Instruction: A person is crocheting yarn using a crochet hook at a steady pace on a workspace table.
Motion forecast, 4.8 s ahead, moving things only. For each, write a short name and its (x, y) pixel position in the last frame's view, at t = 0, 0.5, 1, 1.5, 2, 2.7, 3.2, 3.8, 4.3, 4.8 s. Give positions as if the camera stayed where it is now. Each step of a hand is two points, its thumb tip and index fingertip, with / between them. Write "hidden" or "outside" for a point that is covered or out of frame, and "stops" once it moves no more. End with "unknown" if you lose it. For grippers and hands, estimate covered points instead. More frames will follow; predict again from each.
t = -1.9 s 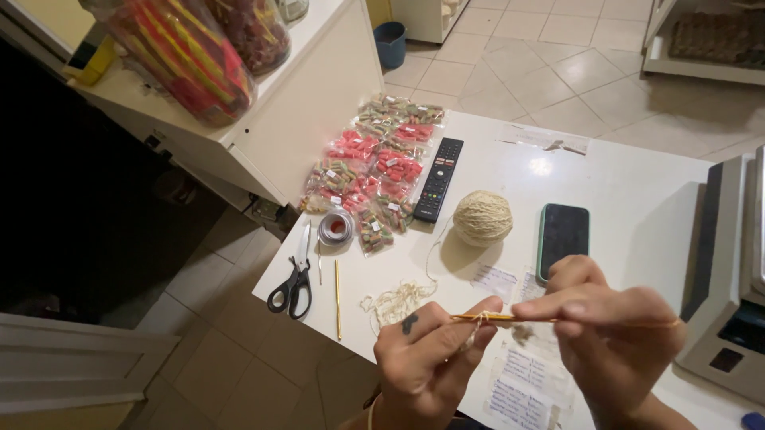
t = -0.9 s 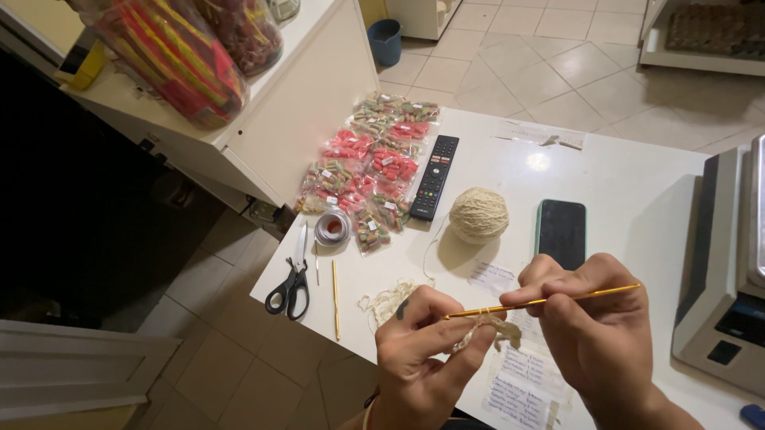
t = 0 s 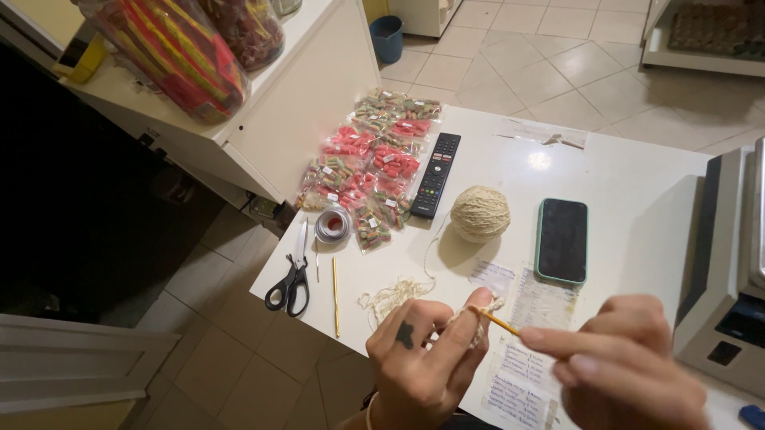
gold crochet hook: (562, 356) (552, 326) (564, 304) (594, 317) (607, 339) (607, 353) (573, 346) (544, 325) (560, 322) (593, 360)
cream crocheted yarn strip: (480, 320) (482, 333) (492, 350) (484, 368) (482, 378) (476, 379) (474, 366) (474, 338) (476, 362) (467, 368)
left hand: (485, 324)/(481, 292) (488, 326)/(488, 304) (496, 353)/(503, 332) (488, 373)/(498, 367) (489, 379)/(481, 383) (475, 379)/(480, 380) (487, 371)/(481, 369) (480, 343)/(483, 325) (492, 362)/(492, 366) (472, 370)/(482, 360)
right hand: (559, 362)/(581, 367) (553, 340)/(559, 321) (575, 303)/(576, 299) (598, 323)/(601, 313) (594, 337)/(604, 333) (568, 333)/(595, 352) (576, 359)/(574, 334) (552, 331)/(559, 321) (575, 326)/(577, 315) (581, 354)/(597, 352)

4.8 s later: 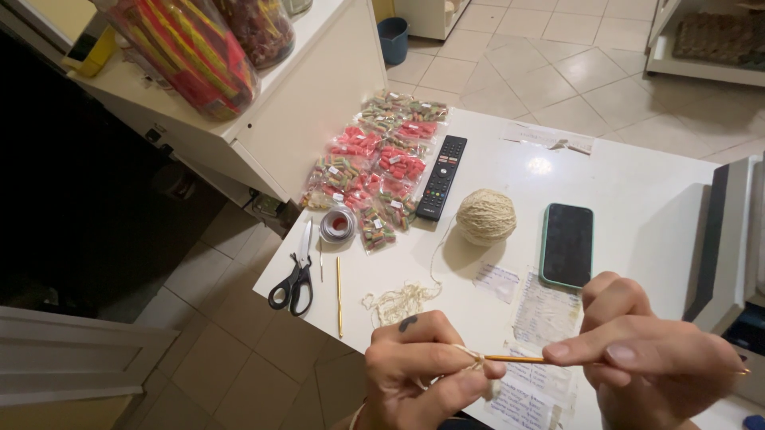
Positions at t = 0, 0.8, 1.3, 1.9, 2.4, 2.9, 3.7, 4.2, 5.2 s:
gold crochet hook: (610, 364) (618, 372) (519, 311) (559, 321) (584, 308) (639, 324) (642, 359) (637, 366) (579, 396)
cream crocheted yarn strip: (480, 370) (480, 383) (486, 331) (513, 328) (529, 327) (543, 342) (538, 343) (535, 342) (522, 339)
left hand: (486, 372)/(496, 362) (481, 377)/(499, 375) (502, 338)/(501, 317) (505, 348)/(506, 309) (493, 326)/(509, 320) (491, 328)/(507, 327) (488, 324)/(503, 320) (487, 321)/(502, 321) (482, 319)/(498, 318)
right hand: (597, 359)/(614, 356) (606, 376)/(612, 361) (537, 309)/(532, 310) (570, 325)/(560, 319) (593, 307)/(579, 303) (650, 321)/(635, 321) (642, 323)/(652, 342) (603, 361)/(638, 347) (568, 372)/(579, 381)

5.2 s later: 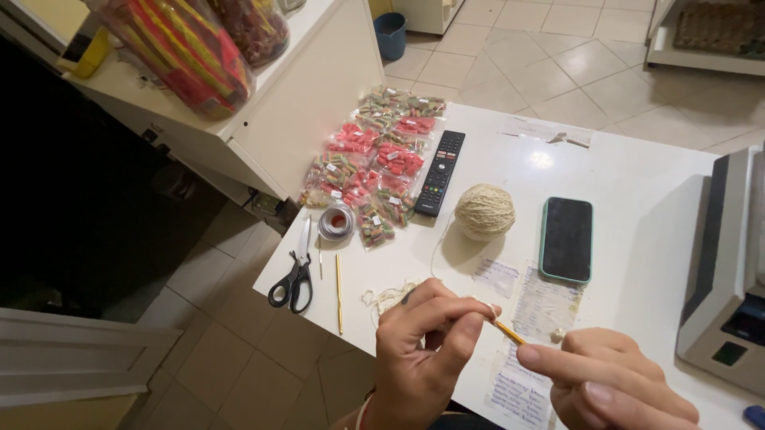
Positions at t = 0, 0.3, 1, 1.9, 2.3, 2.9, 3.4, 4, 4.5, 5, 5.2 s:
gold crochet hook: (574, 388) (623, 338) (569, 288) (598, 316) (520, 350) (569, 275) (542, 283) (565, 332) (563, 295) (618, 317) (619, 321)
cream crocheted yarn strip: (516, 332) (529, 333) (510, 307) (484, 290) (477, 284) (492, 293) (499, 306) (506, 295) (495, 308) (488, 331) (479, 353)
left hand: (476, 313)/(492, 312) (484, 319)/(494, 317) (480, 310)/(493, 306) (475, 291)/(485, 275) (471, 283)/(476, 277) (477, 299)/(481, 291) (491, 307)/(497, 298) (512, 303)/(505, 288) (498, 317)/(493, 309) (487, 335)/(487, 334) (482, 347)/(484, 346)
right hand: (564, 365)/(574, 373) (621, 338)/(630, 319) (581, 287)/(563, 286) (590, 309)/(608, 311) (530, 353)/(538, 346) (577, 275)/(584, 271) (557, 268)/(560, 276) (557, 331)/(574, 335) (579, 292)/(583, 295) (622, 326)/(634, 314) (627, 322)/(630, 314)

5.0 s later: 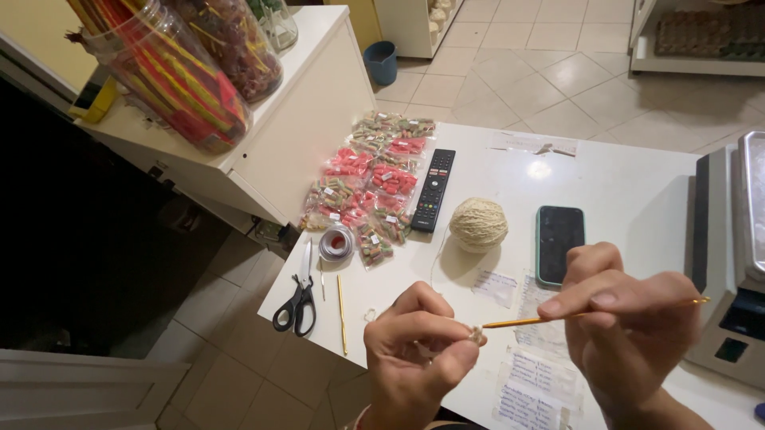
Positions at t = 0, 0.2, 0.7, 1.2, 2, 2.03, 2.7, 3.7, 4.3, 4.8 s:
gold crochet hook: (591, 313) (591, 317) (497, 304) (560, 297) (598, 292) (601, 293) (606, 345) (529, 282) (555, 277) (569, 303)
cream crocheted yarn strip: (476, 337) (468, 358) (481, 315) (517, 319) (532, 320) (533, 321) (527, 326) (503, 298) (520, 312) (520, 309)
left hand: (475, 341)/(475, 340) (471, 353)/(473, 351) (490, 324)/(481, 316) (479, 321)/(492, 316) (485, 320)/(494, 314) (484, 320)/(495, 315) (483, 317)/(493, 302) (473, 312)/(476, 297) (474, 307)/(480, 295) (475, 300)/(466, 286)
right hand: (595, 322)/(605, 309) (598, 318)/(601, 309) (518, 305)/(508, 306) (575, 296)/(564, 293) (617, 290)/(597, 291) (619, 291)/(599, 293) (589, 343)/(600, 334) (534, 274)/(527, 284) (557, 265)/(557, 279) (561, 299)/(567, 295)

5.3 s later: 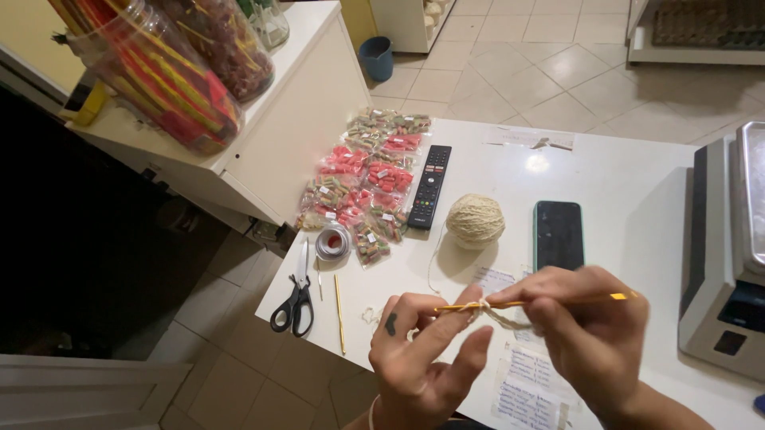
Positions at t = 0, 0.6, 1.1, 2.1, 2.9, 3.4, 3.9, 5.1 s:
gold crochet hook: (534, 302) (525, 297) (557, 299) (552, 278) (491, 298) (525, 288) (583, 289) (583, 373)
cream crocheted yarn strip: (502, 318) (489, 312) (473, 329) (458, 328) (473, 301) (506, 312) (519, 317) (495, 336)
left hand: (484, 325)/(473, 297) (476, 314)/(466, 311) (469, 323)/(456, 326) (461, 327)/(456, 330) (476, 308)/(469, 296) (473, 314)/(488, 316) (469, 311)/(484, 310) (469, 326)/(481, 321)
right hand: (536, 307)/(536, 297) (542, 295)/(534, 296) (566, 300)/(559, 295) (562, 270)/(552, 272) (504, 295)/(494, 297) (544, 276)/(527, 285) (589, 282)/(577, 286) (552, 369)/(559, 354)

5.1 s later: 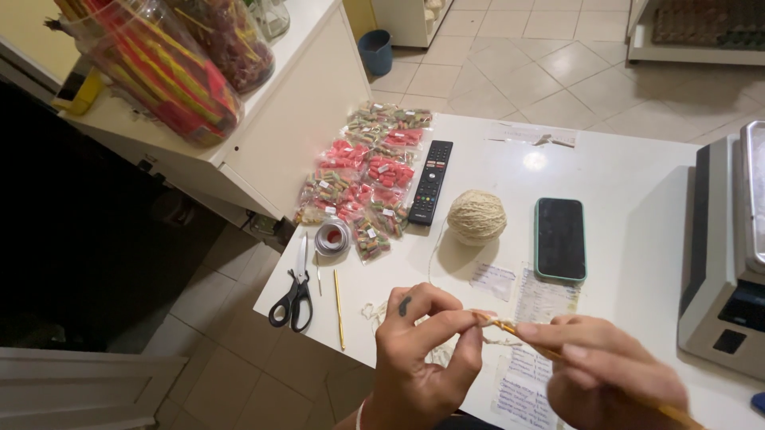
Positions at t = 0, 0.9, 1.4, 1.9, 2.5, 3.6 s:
gold crochet hook: (592, 373) (554, 305) (594, 298) (552, 296) (525, 302) (501, 347)
cream crocheted yarn strip: (502, 334) (519, 329) (531, 331) (521, 320) (489, 323) (420, 366)
left hand: (475, 324)/(488, 319) (475, 333)/(490, 319) (469, 339)/(487, 340) (463, 314)/(471, 295) (484, 322)/(462, 284) (402, 359)/(401, 362)
right hand: (559, 369)/(567, 353) (567, 303)/(555, 298) (603, 290)/(589, 291) (563, 290)/(556, 295) (532, 303)/(529, 301) (503, 351)/(499, 343)

